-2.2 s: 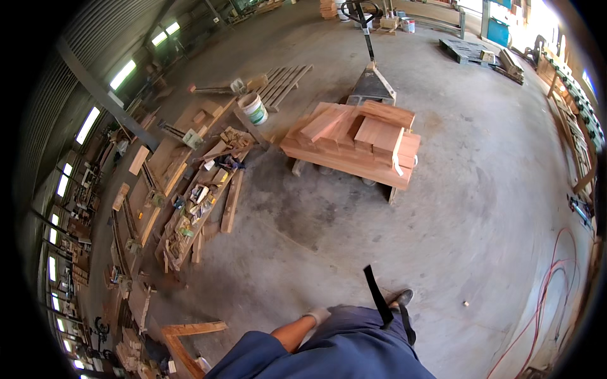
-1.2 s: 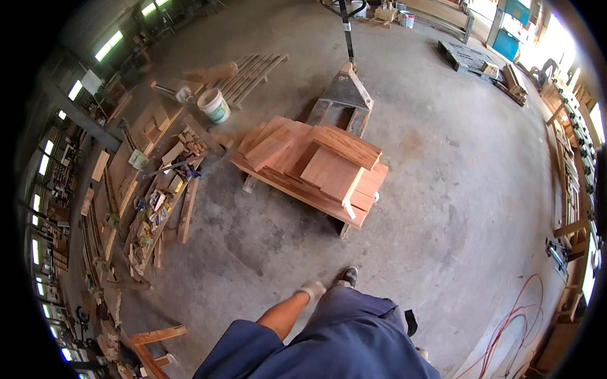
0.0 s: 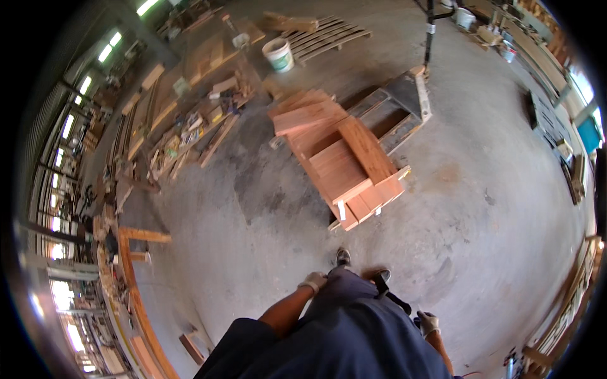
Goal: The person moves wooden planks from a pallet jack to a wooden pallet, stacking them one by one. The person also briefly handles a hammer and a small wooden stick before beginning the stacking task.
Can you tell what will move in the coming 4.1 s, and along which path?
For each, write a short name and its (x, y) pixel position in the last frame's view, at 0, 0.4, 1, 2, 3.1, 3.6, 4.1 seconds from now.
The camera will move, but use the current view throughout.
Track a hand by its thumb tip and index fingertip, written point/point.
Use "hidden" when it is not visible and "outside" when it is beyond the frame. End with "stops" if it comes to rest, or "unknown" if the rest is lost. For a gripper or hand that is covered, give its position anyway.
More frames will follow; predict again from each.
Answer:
left hand: (329, 278)/(327, 278) (328, 280)/(324, 281) (320, 275)/(319, 277) (369, 265)/(367, 267) (354, 264)/(353, 263) (384, 241)/(378, 243) (418, 218)/(412, 220)
right hand: (418, 311)/(418, 313) (418, 297)/(419, 299) (412, 288)/(415, 291) (461, 262)/(461, 265) (454, 263)/(456, 268) (475, 253)/(472, 258) (489, 248)/(487, 254)

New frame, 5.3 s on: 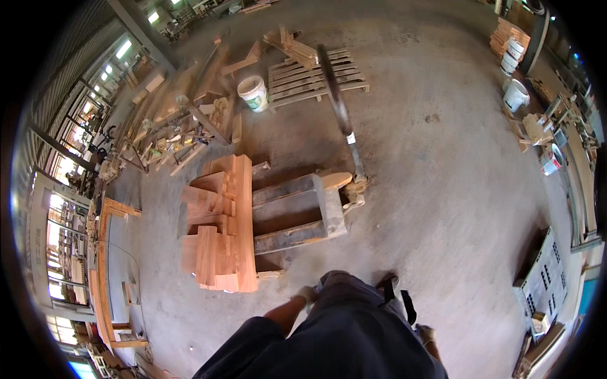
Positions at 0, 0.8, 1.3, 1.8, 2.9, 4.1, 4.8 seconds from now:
left hand: (319, 291)/(318, 292) (376, 240)/(372, 243) (387, 196)/(385, 198) (400, 178)/(399, 181) (364, 132)/(366, 138) (300, 134)/(303, 139) (295, 140)/(301, 144)
right hand: (418, 324)/(418, 326) (461, 251)/(462, 251) (465, 195)/(465, 197) (454, 120)/(455, 125) (391, 94)/(393, 95) (305, 82)/(307, 82) (269, 102)/(272, 101)

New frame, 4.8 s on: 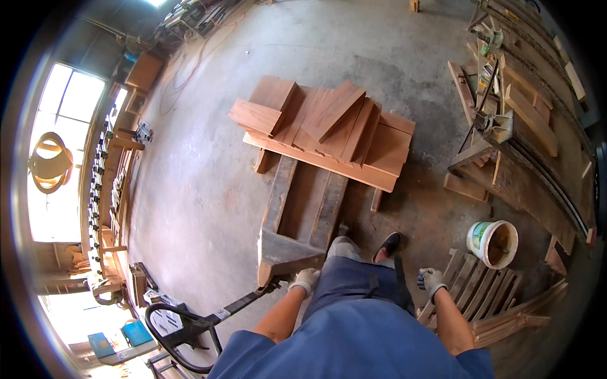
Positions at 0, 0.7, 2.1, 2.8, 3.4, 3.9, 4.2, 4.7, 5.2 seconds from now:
short reddish wooden plank: (335, 111) (335, 111) (342, 136) (342, 141) (347, 143) (416, 251) (443, 281) (480, 279) (480, 279)
short dark-grained wooden plank: (255, 117) (255, 117) (255, 117) (258, 115) (287, 147) (358, 218) (389, 252) (411, 265) (432, 278)
left hand: (320, 269)/(318, 270) (323, 166)/(311, 158) (353, 178)/(327, 164) (272, 131)/(274, 135) (290, 180)/(293, 180) (327, 255)/(322, 258) (353, 272)/(350, 271) (385, 279)/(381, 270) (409, 284)/(408, 279)
right hand: (420, 269)/(420, 273) (384, 281)/(385, 284) (354, 177)/(355, 183) (350, 182)/(353, 182) (356, 189)/(354, 191) (388, 276)/(383, 274) (423, 289)/(417, 285) (435, 281)/(431, 281) (413, 293)/(402, 288)

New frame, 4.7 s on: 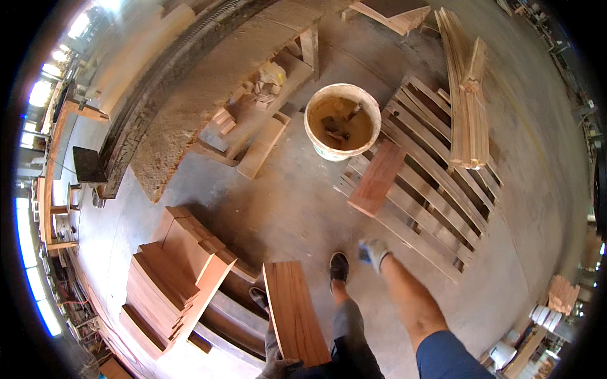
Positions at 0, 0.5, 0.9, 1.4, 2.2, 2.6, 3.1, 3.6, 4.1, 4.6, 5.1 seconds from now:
short dark-grained wooden plank: (295, 313) (340, 268) (387, 210) (366, 192) stops
short reddish wooden plank: (144, 329) (144, 329) (144, 329) (144, 329) (144, 329) (144, 329) (143, 328) (141, 330) (144, 321) (132, 333) (143, 335)
left hand: (299, 352)/(296, 338) (330, 310)/(329, 299) (318, 319)/(314, 311) (312, 346)/(307, 334) (204, 336)/(209, 336) (184, 345)/(194, 342) (166, 344)/(176, 339) (164, 342)/(173, 333) (163, 340)/(171, 339) (143, 342)/(147, 339) (175, 354)/(179, 346)
right hand: (361, 240)/(359, 244) (351, 300)/(344, 301) (394, 226)/(385, 231) (312, 306)/(315, 306) (254, 302)/(255, 294) (185, 307)/(167, 289) (187, 307)/(168, 290) unknown

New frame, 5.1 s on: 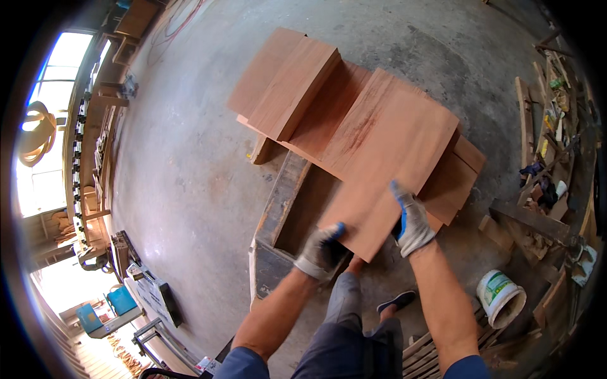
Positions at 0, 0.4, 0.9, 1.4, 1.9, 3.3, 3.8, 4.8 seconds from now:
short reddish wooden plank: (387, 185) (419, 182) (413, 171) (411, 172) (457, 326) (481, 342) (481, 342) hidden
short red-streaked wooden plank: (356, 123) (356, 123) (365, 123) (362, 123) (408, 306) (437, 345) (462, 345) (467, 329)
left hand: (336, 224)/(345, 217) (336, 168)/(339, 173) (328, 146)/(330, 152) (320, 148)/(323, 149) (339, 328)/(342, 309) (423, 351)/(421, 347) (401, 339)/(398, 328) (318, 288)/(312, 279)
right hand: (407, 185)/(391, 184) (412, 206)/(425, 204) (407, 204)/(422, 202) (404, 222)/(420, 215) (422, 329)/(420, 324) (428, 352)/(418, 344) (461, 351)/(452, 344) (405, 355)/(404, 354)

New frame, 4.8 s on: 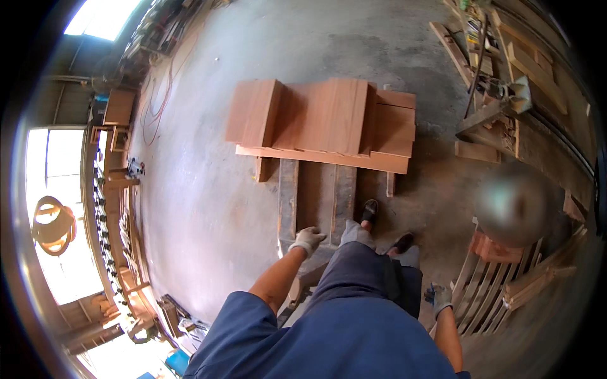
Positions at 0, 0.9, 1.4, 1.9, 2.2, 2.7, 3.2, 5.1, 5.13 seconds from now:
short reddish wooden plank: (259, 113) (259, 113) (259, 113) (264, 112) (267, 113) (268, 136) (264, 148) (448, 303) (453, 300)
left hand: (325, 237)/(320, 235) (290, 246)/(292, 247) (262, 174)/(265, 176) (250, 139)/(257, 145) (254, 143)/(260, 151) (260, 169)/(263, 175) (264, 178)/(272, 180) (367, 310)/(377, 300) (368, 310)/(379, 301)
right hand: (434, 282)/(433, 283) (412, 251)/(414, 252) (317, 186)/(320, 190) (270, 136)/(279, 145) (271, 136)/(279, 146) (275, 164)/(284, 170) (275, 175)/(285, 176) (443, 305)/(438, 302) (447, 305)/(443, 301)

